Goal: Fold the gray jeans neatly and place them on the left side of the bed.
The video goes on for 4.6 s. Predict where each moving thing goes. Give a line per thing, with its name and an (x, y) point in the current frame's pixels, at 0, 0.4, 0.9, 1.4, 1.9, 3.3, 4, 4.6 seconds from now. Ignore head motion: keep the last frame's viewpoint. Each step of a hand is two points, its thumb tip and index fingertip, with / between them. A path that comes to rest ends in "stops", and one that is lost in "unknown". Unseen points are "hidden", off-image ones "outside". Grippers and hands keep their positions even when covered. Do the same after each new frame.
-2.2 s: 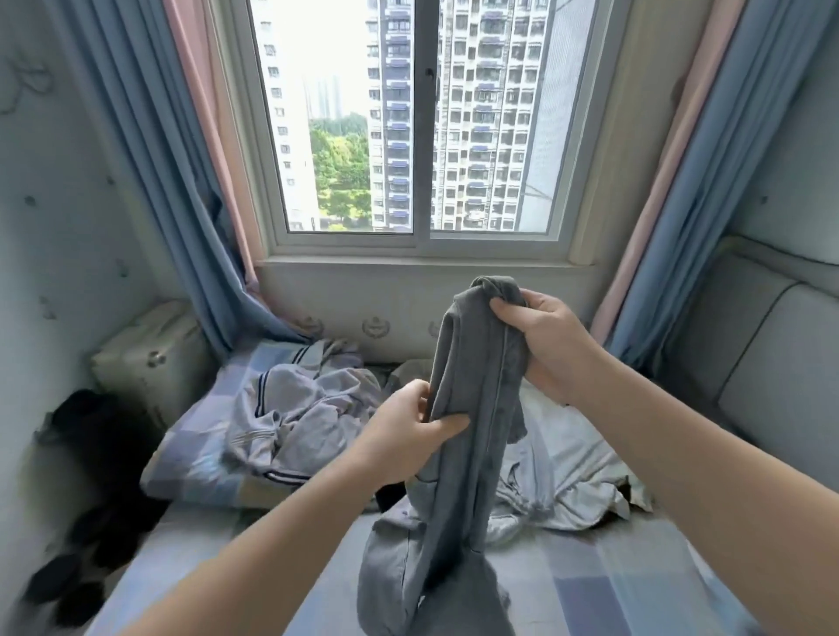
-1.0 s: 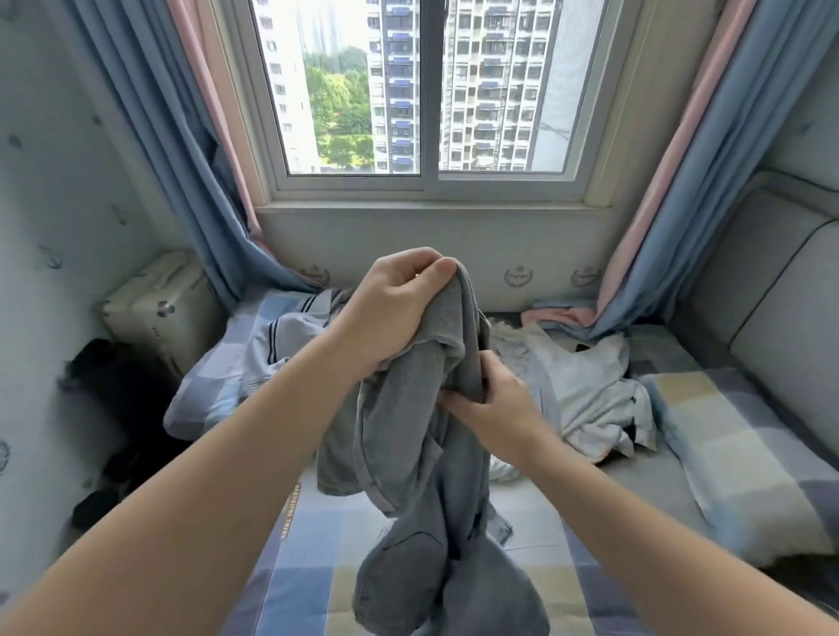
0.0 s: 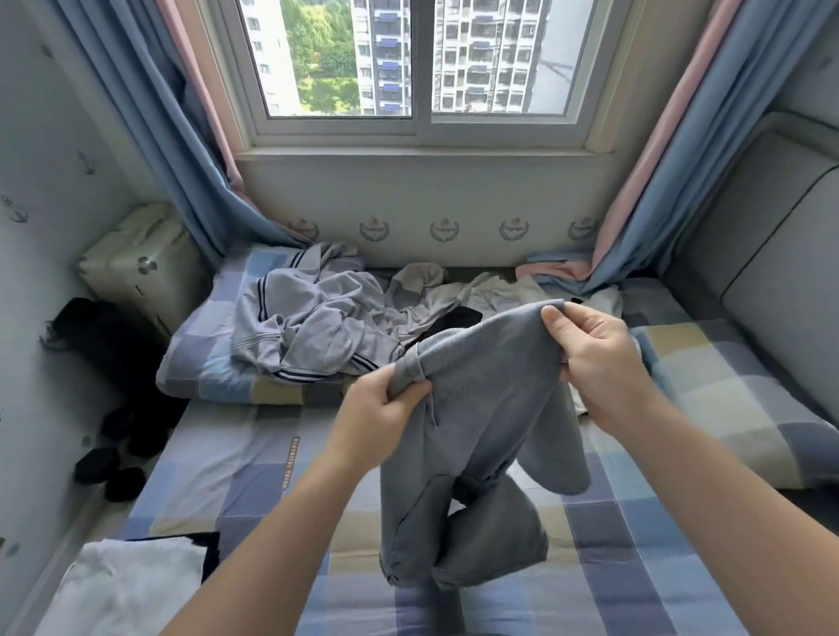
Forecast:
gray jeans: (472, 439) (428, 467) (449, 461) (542, 453) (493, 487) (448, 459) (473, 440) (530, 469)
left hand: (427, 379)/(426, 387) (416, 329)/(418, 358) (408, 306)/(419, 300) (511, 459)/(505, 450) (469, 388)/(452, 413) (396, 360)/(408, 367) (449, 430)/(456, 432) (469, 403)/(436, 366)
right hand: (544, 306)/(522, 317) (496, 388)/(501, 372) (471, 378)/(469, 396) (573, 313)/(554, 324) (563, 383)/(565, 372) (555, 379)/(564, 370) (516, 379)/(512, 367) (591, 385)/(546, 365)

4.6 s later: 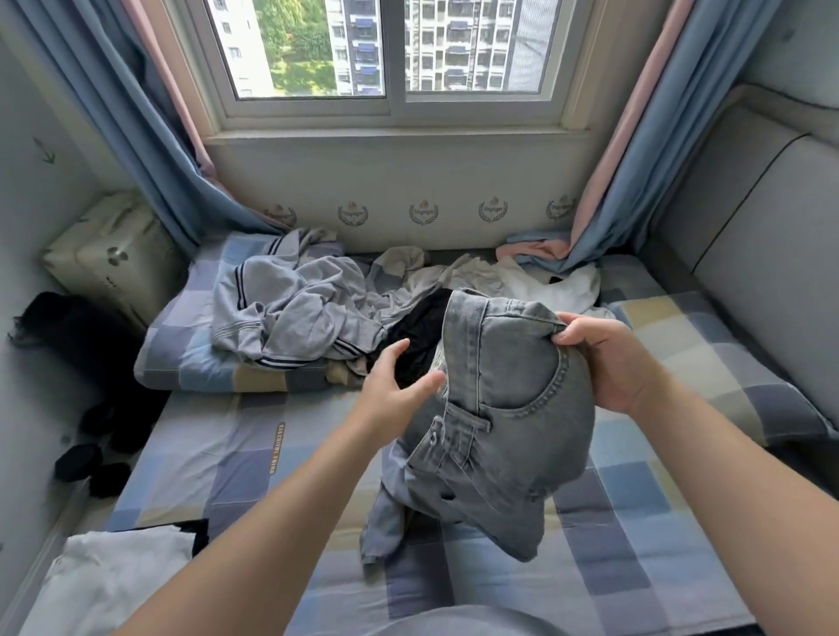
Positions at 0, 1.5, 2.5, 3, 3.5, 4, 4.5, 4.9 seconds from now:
gray jeans: (498, 426) (506, 436) (479, 439) (448, 440) (447, 396) (396, 96) outside (337, 31)
left hand: (442, 371)/(410, 338) (472, 338)/(465, 349) (367, 372)/(381, 355) (314, 382)/(318, 377) (309, 270)/(334, 274) outside outside outside
right hand: (554, 344)/(512, 326) (626, 363)/(606, 354) (570, 315)/(543, 314) (620, 358)/(607, 356) (606, 269)/(581, 270) outside outside outside

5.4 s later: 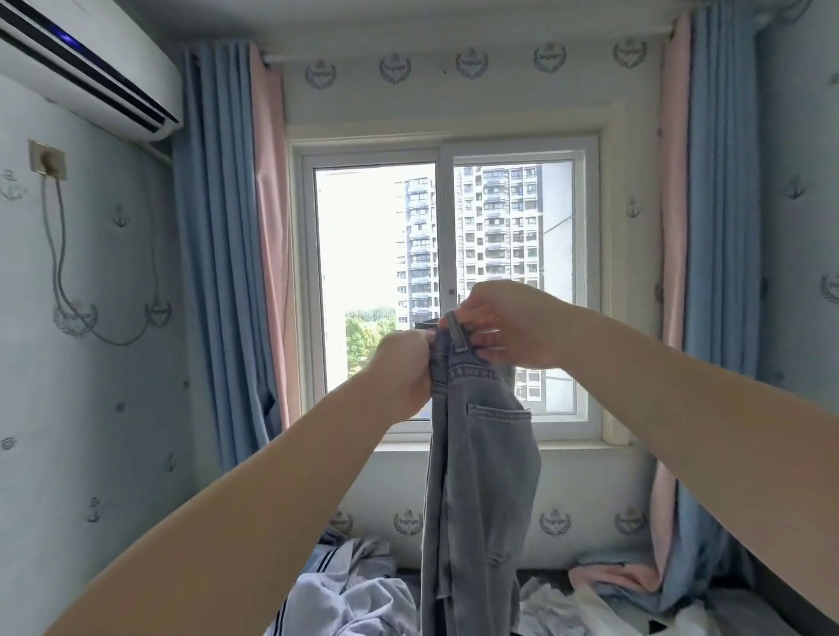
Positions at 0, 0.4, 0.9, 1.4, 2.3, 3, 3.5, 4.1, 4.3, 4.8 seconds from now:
gray jeans: (475, 498) (512, 520) (481, 524) (475, 573) outside outside outside outside outside outside
left hand: (430, 345)/(454, 340) (482, 396)/(483, 364) (438, 378)/(438, 353) (411, 350)/(402, 360) unknown
right hand: (458, 317)/(457, 321) (449, 329)/(442, 340) (505, 359)/(482, 394) (540, 361)/(537, 364) outside (513, 547)/(514, 549) outside outside outside outside

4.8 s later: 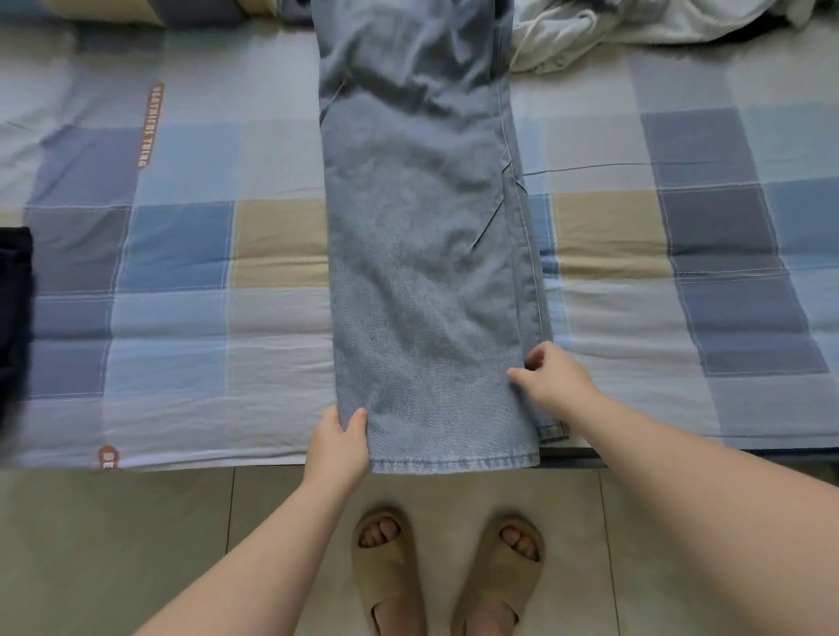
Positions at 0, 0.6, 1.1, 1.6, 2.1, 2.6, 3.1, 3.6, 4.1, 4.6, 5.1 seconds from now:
gray jeans: (422, 170) (437, 172) (432, 184) (435, 187) (406, 186) (406, 379) outside (450, 413) (393, 174) (414, 190) (414, 190)
left hand: (359, 407)/(362, 405) (398, 410)/(396, 420) (394, 433)/(385, 448) (408, 422)/(403, 424) (257, 536)/(268, 533) outside unknown
right hand: (508, 369)/(527, 364) (580, 392)/(583, 403) (556, 429)/(570, 436) (546, 402)/(542, 404) (578, 529)/(575, 530) unknown

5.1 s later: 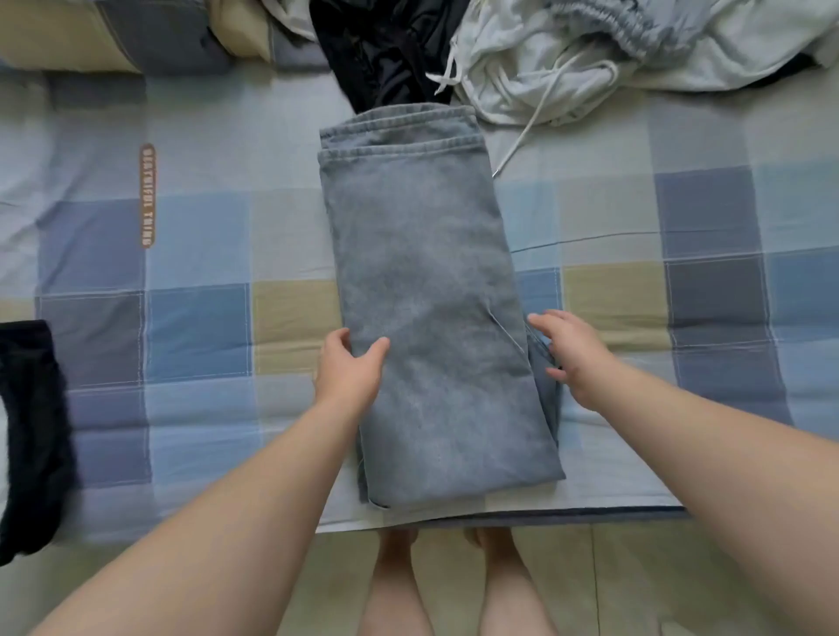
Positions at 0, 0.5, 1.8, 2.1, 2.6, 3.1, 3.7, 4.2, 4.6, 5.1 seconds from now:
gray jeans: (439, 315) (438, 325) (444, 393) (430, 352) (430, 352) (435, 350) (425, 497) outside outside outside
left hand: (385, 335)/(350, 333) (404, 448)/(383, 439) (307, 332)/(319, 333) (387, 309)/(356, 279) (403, 340)/(374, 300) (376, 342)/(343, 347) (281, 480)/(289, 497) outside outside outside
right hand: (526, 314)/(536, 312) (505, 441)/(539, 433) (537, 295)/(529, 308) (455, 290)/(464, 267) (440, 326)/(452, 275) (491, 331)/(509, 325) (526, 471)/(519, 453) outside outside outside

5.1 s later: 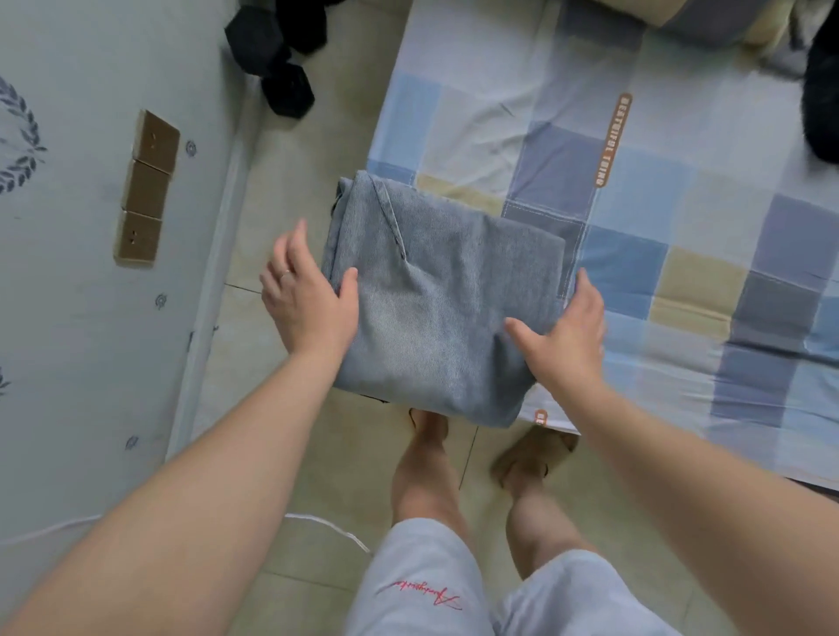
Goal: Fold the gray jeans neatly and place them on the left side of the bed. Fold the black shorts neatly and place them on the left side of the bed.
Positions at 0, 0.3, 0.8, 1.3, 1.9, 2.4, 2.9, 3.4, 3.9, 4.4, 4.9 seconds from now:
black shorts with white drawstring: (823, 105) (823, 105) (823, 105) (823, 105) (823, 105) (823, 105) (823, 105) outside (829, 235) outside outside
left hand: (353, 268)/(302, 229) (418, 286)/(409, 233) (411, 272)/(398, 225) (598, 269)/(563, 195) outside outside (806, 155)/(830, 112) (806, 220)/(801, 211) (751, 346)/(741, 337) (759, 347)/(758, 353) outside
right hand: (504, 318)/(568, 272) (419, 384)/(437, 282) (415, 348)/(433, 263) (728, 330)/(748, 242) outside outside (823, 170)/outside outside/(838, 233) (828, 314)/(823, 292) (824, 269)/(807, 252) outside

